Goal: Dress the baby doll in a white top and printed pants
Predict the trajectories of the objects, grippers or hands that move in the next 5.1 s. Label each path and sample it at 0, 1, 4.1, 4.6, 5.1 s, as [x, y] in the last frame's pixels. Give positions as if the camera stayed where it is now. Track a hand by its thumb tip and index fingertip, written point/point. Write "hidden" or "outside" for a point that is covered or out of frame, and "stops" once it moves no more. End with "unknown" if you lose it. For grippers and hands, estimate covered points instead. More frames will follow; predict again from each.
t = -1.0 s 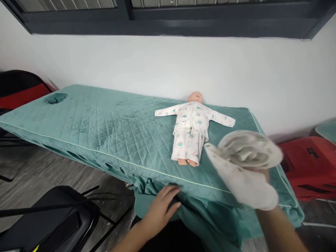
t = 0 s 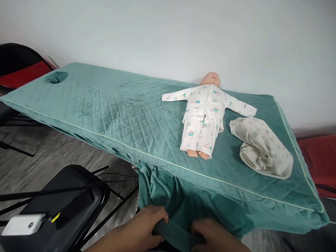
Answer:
green bed cover skirt: [186, 210] [184, 226] [180, 214] stops
left hand: [155, 239]/[165, 227] outside unknown
right hand: [195, 251]/[197, 240] outside outside/[194, 241] unknown

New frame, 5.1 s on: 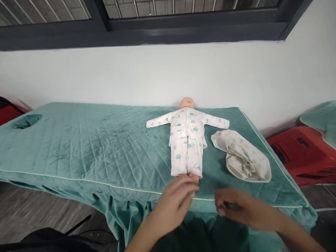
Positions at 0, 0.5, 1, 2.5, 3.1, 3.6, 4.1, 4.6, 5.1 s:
left hand: [191, 194]/[201, 193] [179, 110]/[181, 108] [184, 112]/[187, 108] [184, 110]/[188, 108] stops
right hand: [217, 212]/[222, 217] [193, 103]/[191, 103] [186, 113]/[186, 110] [186, 113]/[186, 110] [186, 113]/[185, 110] [188, 110]/[189, 107] [190, 112]/[188, 110] stops

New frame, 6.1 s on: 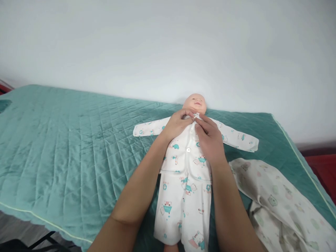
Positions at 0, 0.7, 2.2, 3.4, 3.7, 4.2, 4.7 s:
left hand: [194, 119]/[195, 119] [192, 118]/[194, 119] [192, 131]/[195, 132] [193, 136]/[193, 134] [193, 137]/[197, 135] [190, 147]/[192, 151] [188, 154]/[192, 153]

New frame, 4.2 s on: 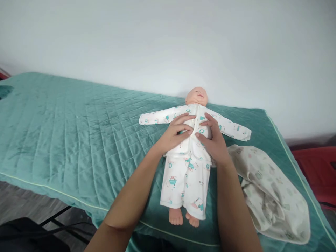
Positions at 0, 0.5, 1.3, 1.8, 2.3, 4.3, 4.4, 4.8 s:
left hand: [193, 131]/[194, 135] [191, 137]/[195, 137] [191, 137]/[195, 136] [192, 137]/[194, 136] [194, 136]/[194, 136] [145, 115]/[144, 119] [144, 117]/[143, 120] [176, 118]/[175, 112]
right hand: [197, 134]/[201, 127] [195, 137]/[199, 127] [195, 137]/[199, 127] [194, 136]/[199, 127] [196, 134]/[199, 127] [246, 134]/[247, 139] [244, 135]/[244, 137] [215, 125]/[221, 120]

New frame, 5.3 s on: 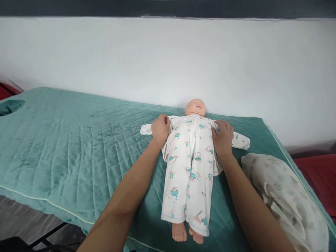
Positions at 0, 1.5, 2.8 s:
right hand: [214, 129]/[213, 123] [217, 126]/[215, 119] [171, 128]/[172, 123]

